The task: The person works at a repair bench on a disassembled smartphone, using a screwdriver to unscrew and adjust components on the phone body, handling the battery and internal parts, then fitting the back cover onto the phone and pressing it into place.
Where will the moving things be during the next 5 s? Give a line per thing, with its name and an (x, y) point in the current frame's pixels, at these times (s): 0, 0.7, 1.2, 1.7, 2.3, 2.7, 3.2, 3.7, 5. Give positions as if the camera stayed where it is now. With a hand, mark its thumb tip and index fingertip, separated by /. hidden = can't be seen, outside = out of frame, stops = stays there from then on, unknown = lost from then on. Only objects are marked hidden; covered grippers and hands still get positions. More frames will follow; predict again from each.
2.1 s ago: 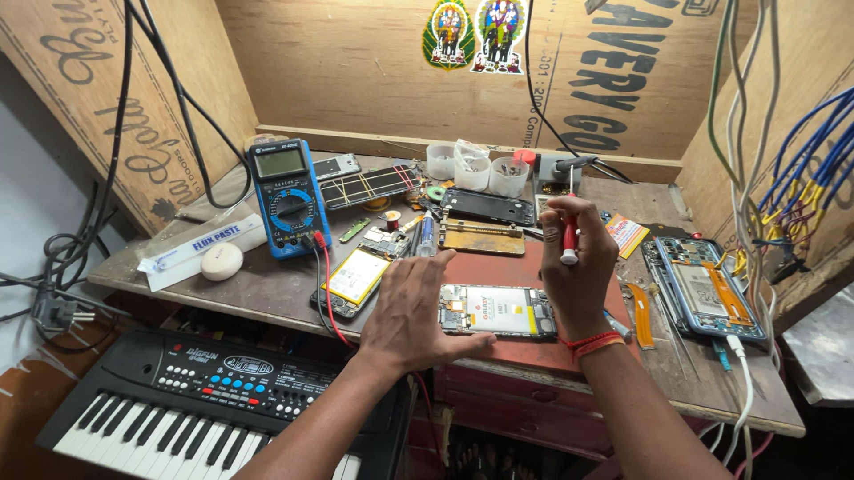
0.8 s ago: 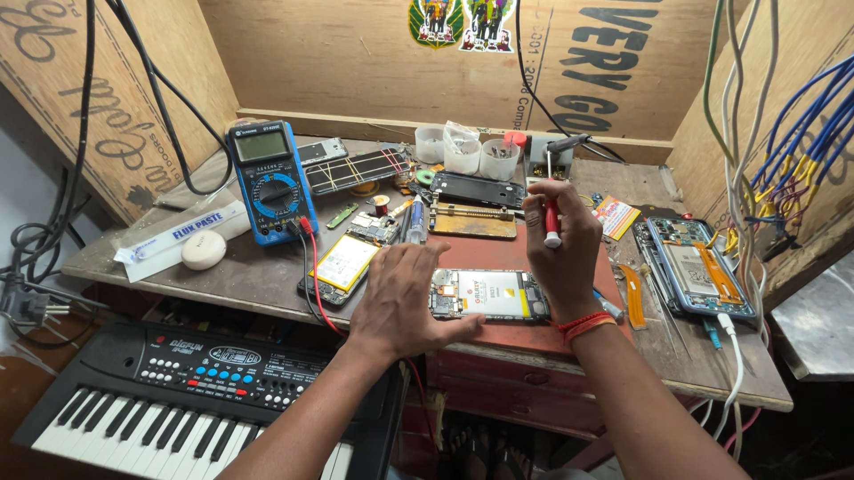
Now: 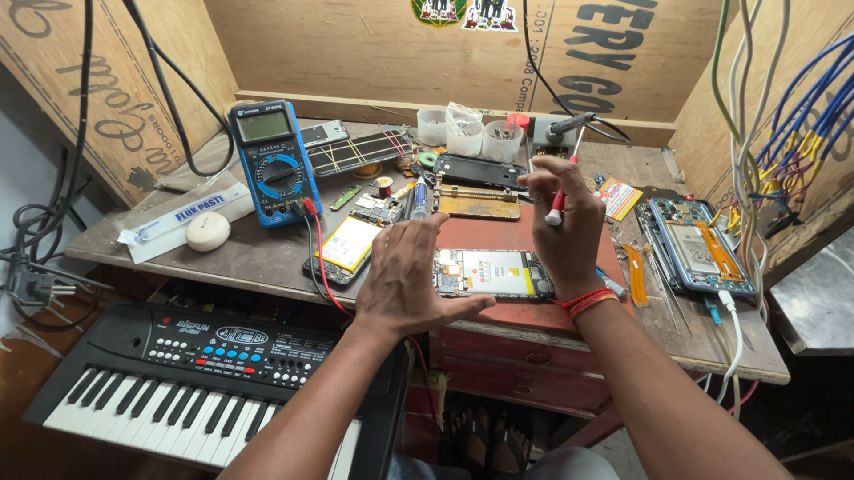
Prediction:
red precision screwdriver: (562, 193) (475, 152) (489, 154) (563, 198) (553, 233) (606, 178) (568, 202) (561, 213) (562, 241)
dark phone back cover: (480, 172) (456, 167) (458, 161) (492, 174) (489, 200) (491, 208) (491, 233) (492, 246) (491, 267)
left hand: (490, 305)/(442, 214) (482, 291)/(436, 215) (480, 286)/(429, 211) (479, 275)/(420, 196) (473, 273)/(428, 213) (465, 274)/(427, 213) (458, 286)/(440, 219) (448, 288)/(436, 227) (444, 299)/(439, 208)
right hand: (529, 176)/(535, 162) (479, 172)/(469, 165) (483, 147)/(478, 142) (517, 194)/(544, 186) (512, 228)/(535, 221) (527, 231)/(577, 160) (513, 261)/(534, 182) (508, 278)/(531, 191) (514, 302)/(537, 217)

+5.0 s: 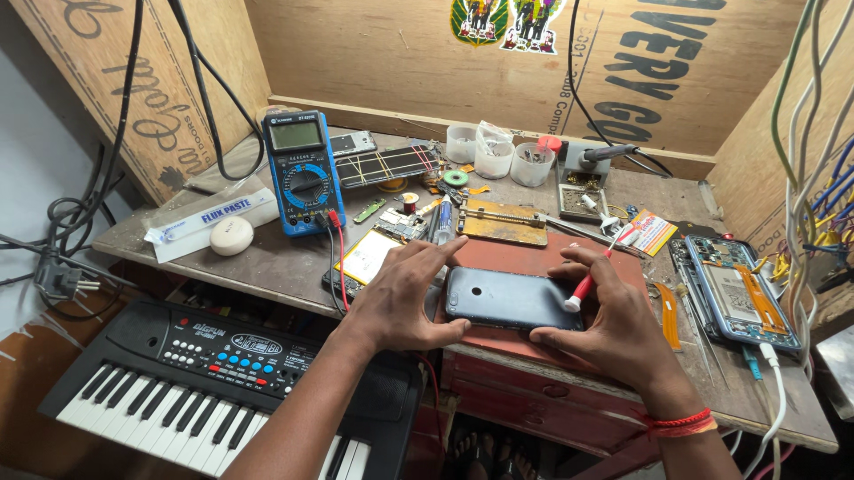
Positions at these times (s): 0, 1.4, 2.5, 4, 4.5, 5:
red precision screwdriver: (591, 277) (582, 284) (582, 282) (581, 282) (577, 271) (543, 260)
left hand: (462, 328)/(463, 233) (451, 329)/(462, 247) (452, 327)/(461, 246) (454, 320)/(460, 273) stops
right hand: (535, 337)/(565, 250) (541, 338)/(555, 254) (543, 335)/(556, 254) (543, 327)/(556, 257) (550, 332)/(542, 255) (571, 331)/(522, 262)

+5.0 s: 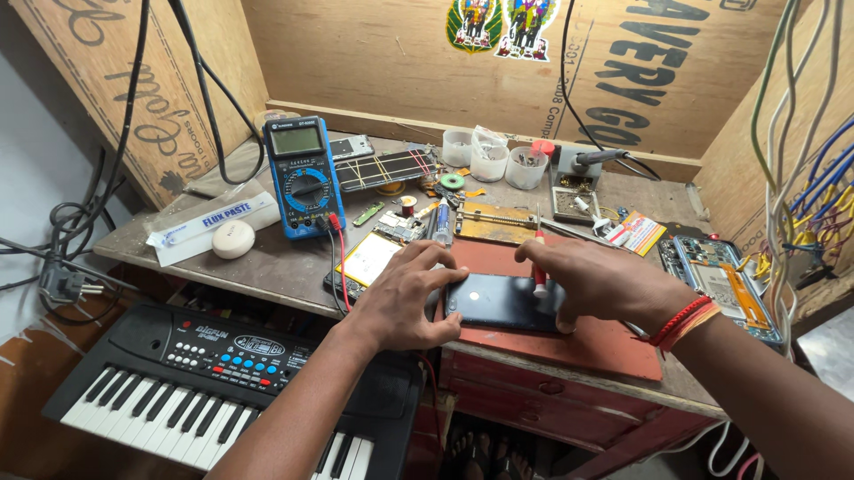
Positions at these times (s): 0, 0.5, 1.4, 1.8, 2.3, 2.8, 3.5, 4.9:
red precision screwdriver: (539, 261) (541, 258) (527, 239) (531, 233) (569, 259) (612, 287) (604, 293) (587, 314)
smartphone body: (507, 307) (505, 308) (518, 307) (515, 307) (514, 298) (513, 289) (513, 292) (517, 303)
left hand: (456, 319)/(461, 273) (478, 330)/(463, 277) (506, 336)/(484, 281) (507, 334)/(474, 284) (499, 307)/(469, 266) (493, 289)/(490, 274) (477, 290)/(480, 274) (511, 314)/(503, 296)
right hand: (567, 329)/(519, 263) (561, 329)/(522, 258) (534, 337)/(521, 281) (532, 335)/(532, 270) (544, 315)/(544, 257) (556, 289)/(567, 264) (563, 295)/(565, 288) (547, 309)/(553, 304)

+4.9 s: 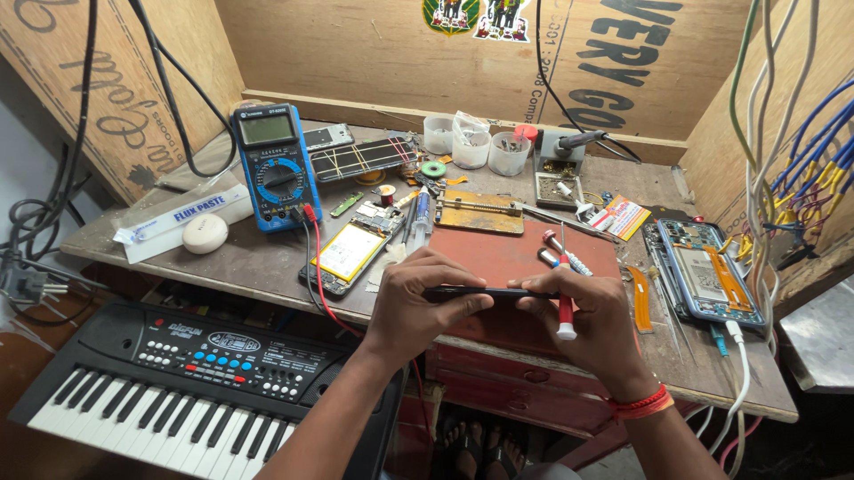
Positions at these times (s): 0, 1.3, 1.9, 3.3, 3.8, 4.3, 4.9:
red precision screwdriver: (566, 301) (588, 286) (590, 289) (570, 289) stops
smartphone body: (494, 292) (502, 278) (549, 288) (506, 294) (492, 295) (492, 295) (504, 296)
dark phone back cover: (494, 293) (502, 280) (549, 289) (506, 295) (492, 297) (492, 297) (504, 297)
left hand: (487, 303)/(479, 285) (469, 290)/(465, 272) (519, 303)/(513, 267) (496, 308)/(477, 288) (460, 312)/(446, 296) (453, 310)/(439, 300) (493, 308)/(477, 299)
right hand: (526, 297)/(531, 292) (540, 287)/(542, 274) (550, 293)/(545, 277) (528, 300)/(530, 286) stops

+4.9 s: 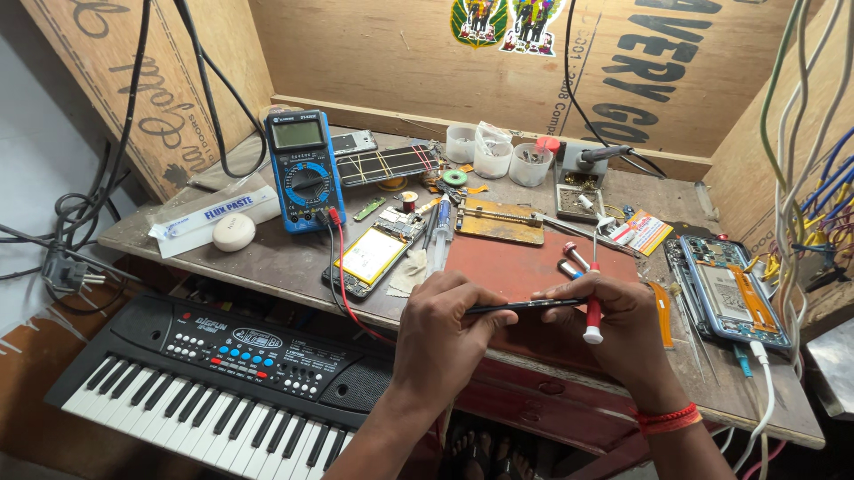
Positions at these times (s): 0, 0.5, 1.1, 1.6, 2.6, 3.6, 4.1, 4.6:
red precision screwdriver: (594, 301) (590, 304) (606, 292) (614, 298) (607, 290) (601, 299) (598, 296) (575, 304)
smartphone body: (524, 307) (524, 308) (525, 291) (526, 290) (535, 248) (534, 239) (537, 234) (499, 271)
dark phone back cover: (524, 308) (524, 310) (525, 295) (526, 294) (535, 248) (534, 239) (537, 234) hidden
left hand: (514, 318)/(498, 309) (518, 319)/(497, 313) (507, 300)/(494, 292) (503, 298)/(493, 290) (531, 265)/(529, 298) (555, 295)/(541, 320) (538, 268)/(508, 254) (515, 263)/(516, 275)
right hand: (551, 314)/(555, 301) (547, 312)/(552, 304) (557, 306)/(563, 275) (568, 303)/(574, 273) (574, 273)/(564, 296) (562, 289)/(555, 309) (557, 283)/(559, 288) (512, 337)/(562, 313)

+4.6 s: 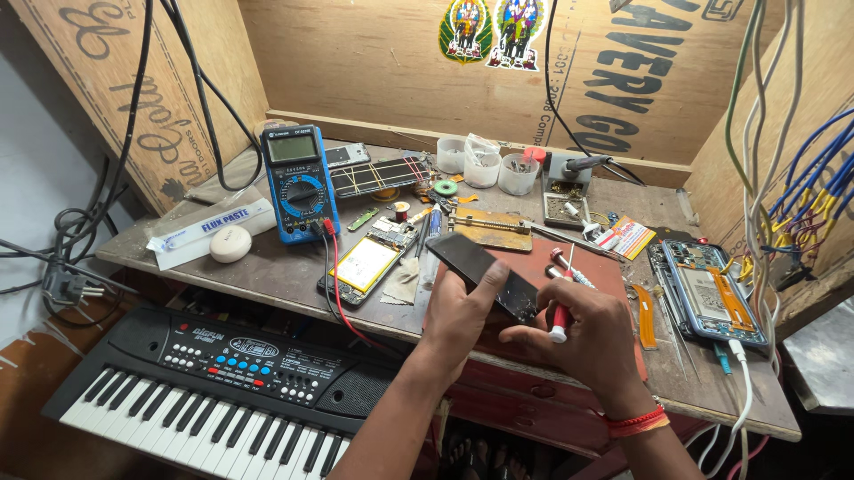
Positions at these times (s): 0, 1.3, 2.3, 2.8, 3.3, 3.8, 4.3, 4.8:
red precision screwdriver: (562, 307) (576, 277) (561, 289) (555, 286) (546, 290) (525, 210) (528, 198) (514, 192)
smartphone body: (488, 276) (531, 261) (505, 276) (503, 281) (493, 287) (477, 218) stops
left hand: (503, 269)/(506, 280) (457, 255)/(446, 271) (493, 295)/(458, 303) (492, 294)/(460, 308) (487, 295)/(446, 318) (492, 301)/(452, 322) stops
right hand: (501, 339)/(549, 315) (529, 306)/(570, 245) (513, 325)/(540, 258) (513, 328)/(532, 266) (506, 333)/(525, 272) (502, 254)/(508, 200) (518, 241)/(509, 198) (491, 225)/(491, 190)

